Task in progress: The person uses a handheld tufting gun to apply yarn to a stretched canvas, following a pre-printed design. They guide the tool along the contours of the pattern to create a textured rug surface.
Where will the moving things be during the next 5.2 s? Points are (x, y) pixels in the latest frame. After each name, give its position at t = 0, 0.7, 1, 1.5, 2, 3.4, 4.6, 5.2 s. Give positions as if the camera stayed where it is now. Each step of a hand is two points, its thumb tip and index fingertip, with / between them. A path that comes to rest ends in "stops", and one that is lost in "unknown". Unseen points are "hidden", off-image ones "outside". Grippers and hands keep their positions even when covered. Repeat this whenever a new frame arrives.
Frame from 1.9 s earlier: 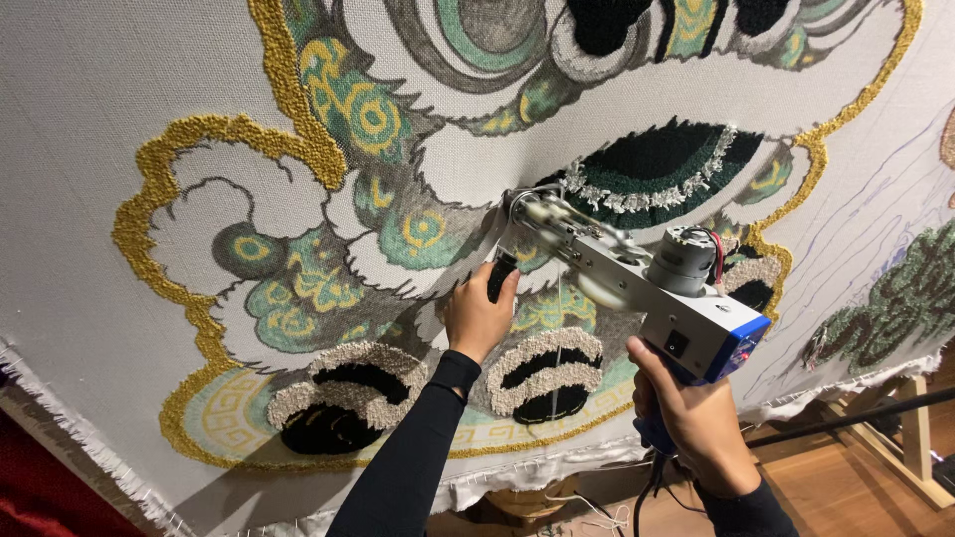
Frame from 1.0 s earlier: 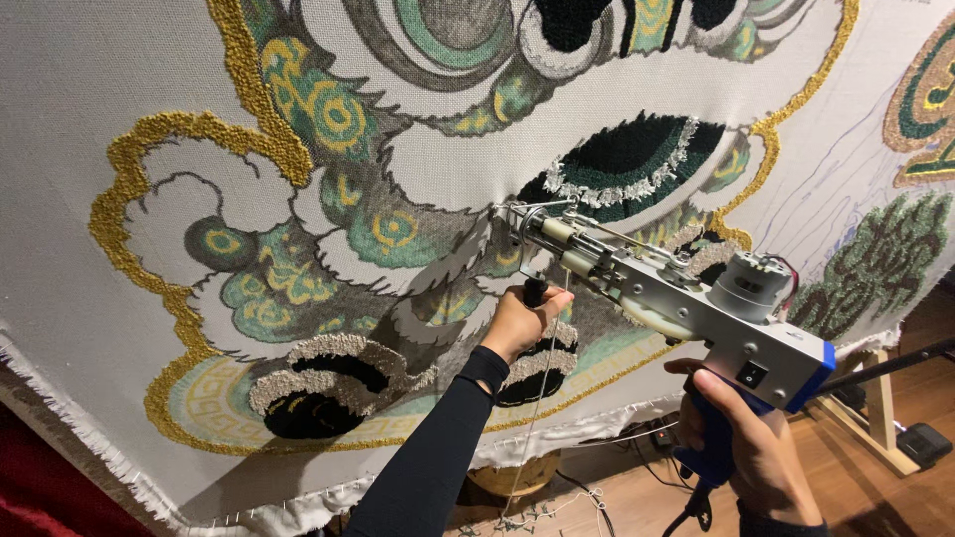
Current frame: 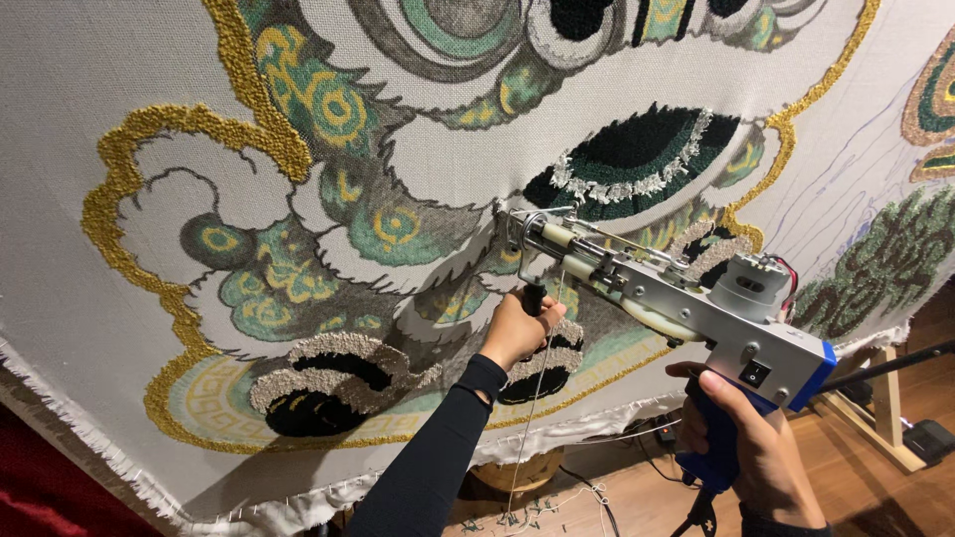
silver and blue tufting gun: (691, 315) (671, 308) (651, 294) (628, 286) (628, 285) (722, 312) (686, 304) (665, 292)
left hand: (562, 307)/(555, 314) (550, 304)/(543, 308) (543, 291)/(532, 295) (529, 277)/(520, 272) (532, 268)/(526, 258) (588, 287)/(565, 276) (559, 311)/(558, 317) (556, 298)/(547, 295)
right hand: (709, 378)/(695, 392) (685, 369)/(681, 392) (656, 353)/(650, 359) (609, 344)/(612, 356) (612, 340)/(612, 353) (743, 383)/(721, 392) (708, 373)/(681, 379) (679, 355)/(670, 371)

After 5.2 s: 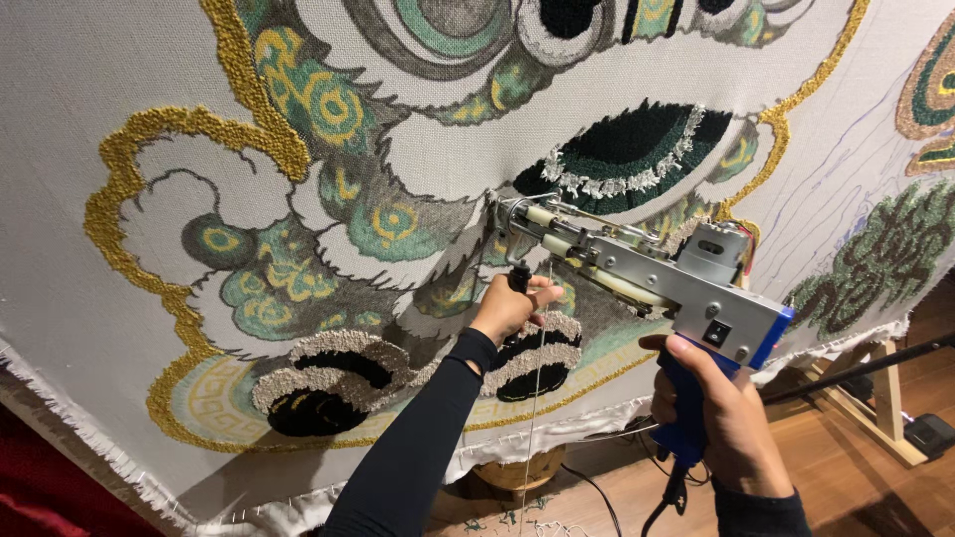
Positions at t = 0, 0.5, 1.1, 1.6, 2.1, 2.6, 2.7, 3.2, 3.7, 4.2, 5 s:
silver and blue tufting gun: (664, 283) (625, 268) (628, 264) (637, 265) (692, 280) (706, 293) (701, 294) (691, 293) (663, 280) (623, 266) (627, 258)
left hand: (558, 292)/(549, 290) (524, 261)/(519, 262) (527, 251)/(521, 258) (540, 258)/(531, 249) (572, 285)/(576, 283) (584, 300)/(583, 295) (581, 304)/(580, 298) (575, 302)/(575, 294) (559, 284)/(558, 275) (540, 258)/(542, 259) (536, 249)/(539, 243)
right hand: (677, 344)/(669, 360) (623, 323)/(614, 335) (627, 314)/(616, 331) (639, 318)/(621, 330) (711, 336)/(699, 355) (734, 361)/(702, 367) (723, 352)/(707, 377) (715, 354)/(679, 356) (676, 338)/(653, 346) (619, 323)/(624, 336) (622, 309)/(619, 325)

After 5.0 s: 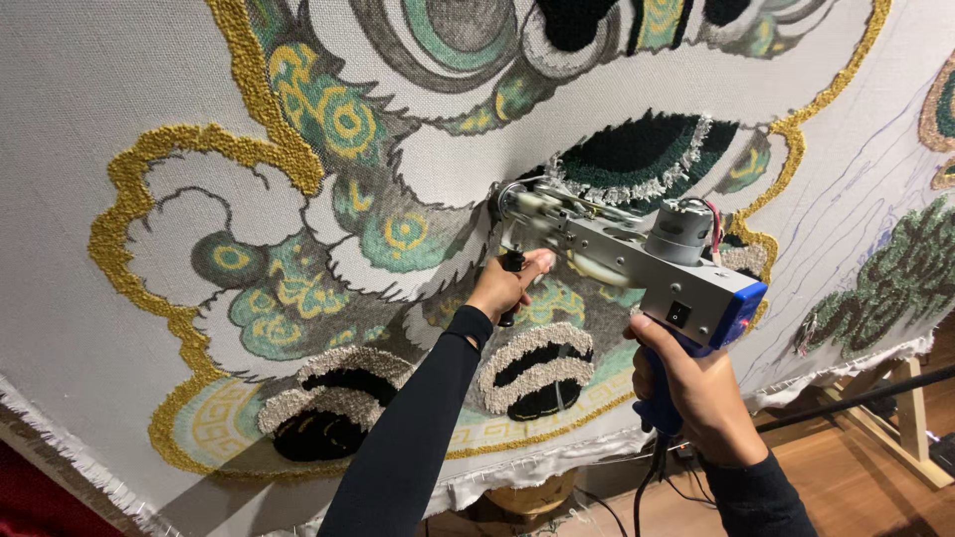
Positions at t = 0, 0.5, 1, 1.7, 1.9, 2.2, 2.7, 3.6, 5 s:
silver and blue tufting gun: (640, 270) (677, 276) (739, 295) (745, 307) (727, 309) (715, 307) (708, 303) (681, 292) (650, 287)
left hand: (547, 262)/(549, 255) (567, 276)/(570, 268) (606, 289)/(596, 297) (609, 295)/(617, 292) (592, 313)/(598, 315) (586, 315)/(590, 318) (585, 315)/(582, 320) (570, 287)/(572, 288) (551, 267)/(556, 263)
right hand: (639, 322)/(636, 338) (692, 336)/(693, 351) (771, 363)/(739, 366) (777, 374)/(731, 372) (757, 374)/(748, 413) (746, 372)/(725, 389) (736, 369)/(701, 369) (696, 349)/(692, 372) (645, 341)/(647, 352)

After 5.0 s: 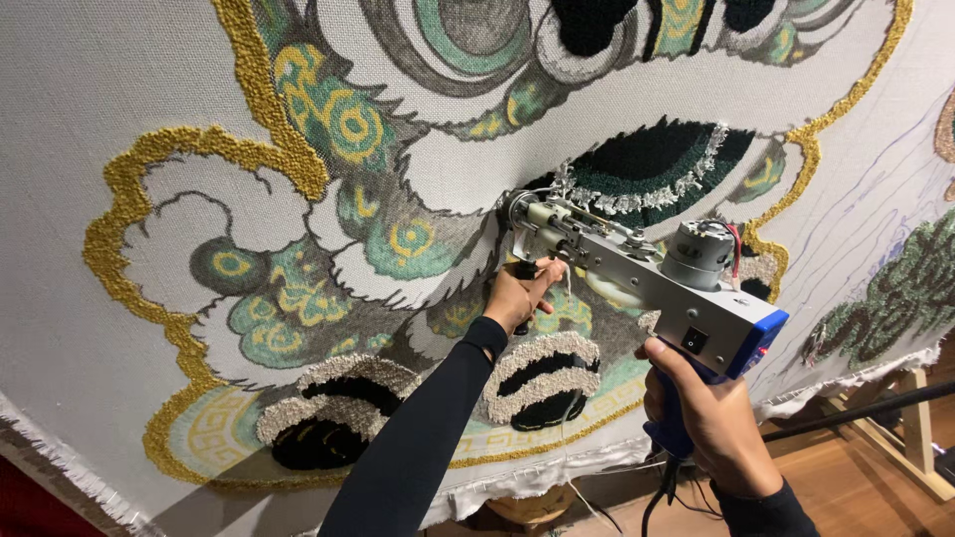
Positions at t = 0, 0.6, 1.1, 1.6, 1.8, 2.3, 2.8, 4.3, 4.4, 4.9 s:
silver and blue tufting gun: (657, 291) (671, 292) (740, 302) (738, 314) (725, 315) (714, 309) (696, 296) (659, 283) stops
left hand: (555, 268)/(560, 264) (566, 272)/(557, 258) (606, 295)/(607, 297) (607, 313)/(612, 306) (598, 318)/(600, 311) (589, 321)/(592, 316) (580, 308)/(578, 308) (560, 267)/(556, 264) (561, 264)/(558, 263) (565, 260)/(559, 258)
right hand: (653, 347)/(654, 358) (679, 349)/(659, 354) (776, 372)/(734, 369) (772, 381)/(722, 370) (761, 383)/(716, 378) (747, 373)/(698, 362) (720, 361)/(685, 358) (661, 337)/(651, 355) (660, 336)/(653, 355) (668, 332)/(657, 353)

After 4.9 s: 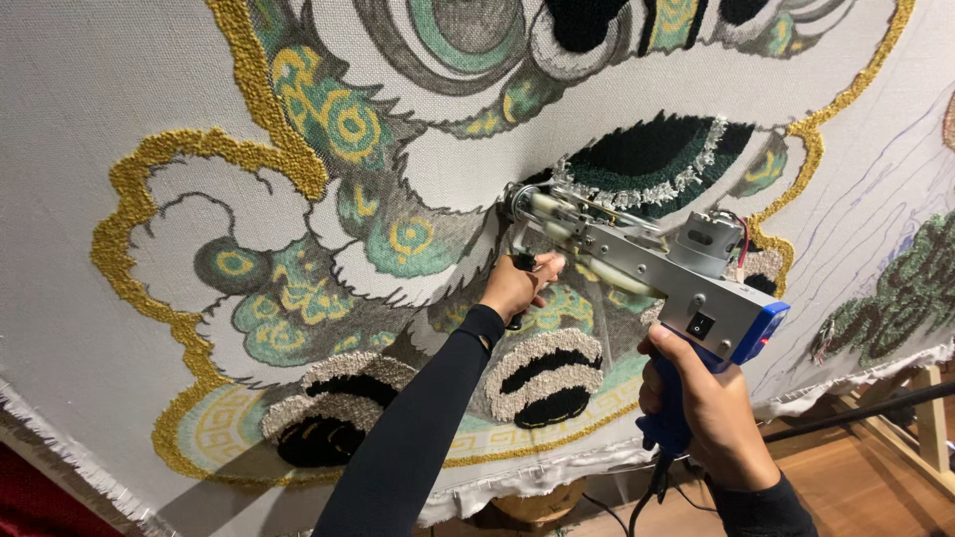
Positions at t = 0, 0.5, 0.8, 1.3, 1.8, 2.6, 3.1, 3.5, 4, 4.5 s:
silver and blue tufting gun: (658, 279) (662, 279) (682, 282) (761, 304) (730, 314) (704, 304) (655, 288) (658, 287) (662, 276) (692, 282)
left hand: (561, 261)/(556, 259) (564, 266)/(559, 260) (578, 277)/(567, 261) (621, 290)/(625, 295) (602, 314)/(605, 312) (588, 303)/(589, 301) (563, 279)/(558, 281) (563, 273)/(558, 272) (565, 259)/(559, 254) (580, 280)/(575, 268)
right hand: (659, 331)/(649, 352) (667, 334)/(652, 353) (693, 342)/(693, 367) (796, 372)/(742, 371) (759, 380)/(741, 403) (728, 368)/(704, 377) (666, 346)/(645, 356) (662, 340)/(652, 361) (666, 330)/(653, 352) (713, 347)/(704, 364)

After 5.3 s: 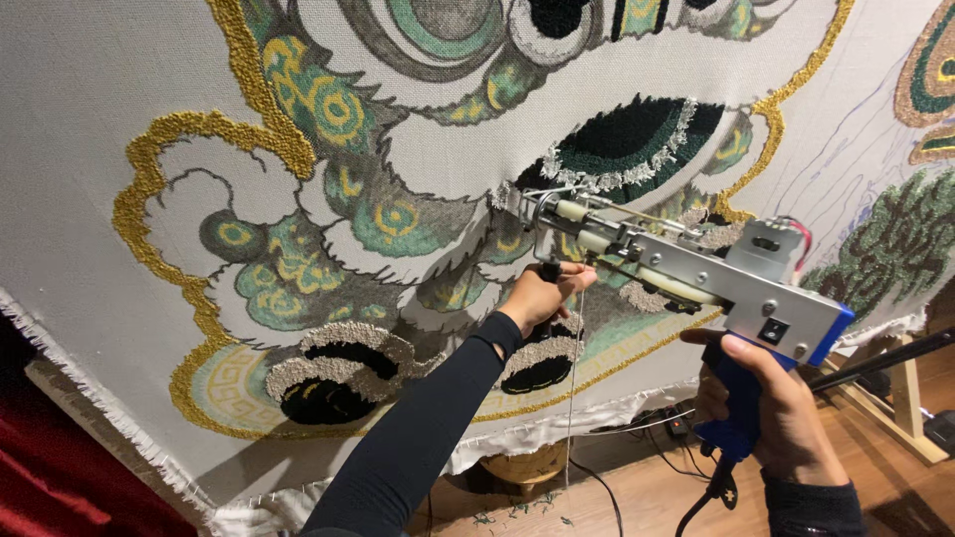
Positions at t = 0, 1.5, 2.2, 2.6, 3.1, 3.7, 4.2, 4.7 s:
silver and blue tufting gun: (709, 277) (646, 269) (627, 265) (629, 265) (625, 264) (632, 262) (632, 258) (625, 268)
left hand: (593, 276)/(594, 273) (554, 270)/(551, 274) (536, 269)/(540, 274) (510, 263)/(489, 266) (486, 254)/(473, 248) (488, 241)/(476, 240) (491, 238)/(479, 236) (490, 241)/(477, 247)
right hand: (733, 342)/(689, 339) (652, 324)/(632, 330) (624, 314)/(604, 323) (627, 314)/(612, 328) (621, 313)/(614, 334) (622, 310)/(609, 326) (625, 305)/(611, 319) (607, 317)/(613, 329)

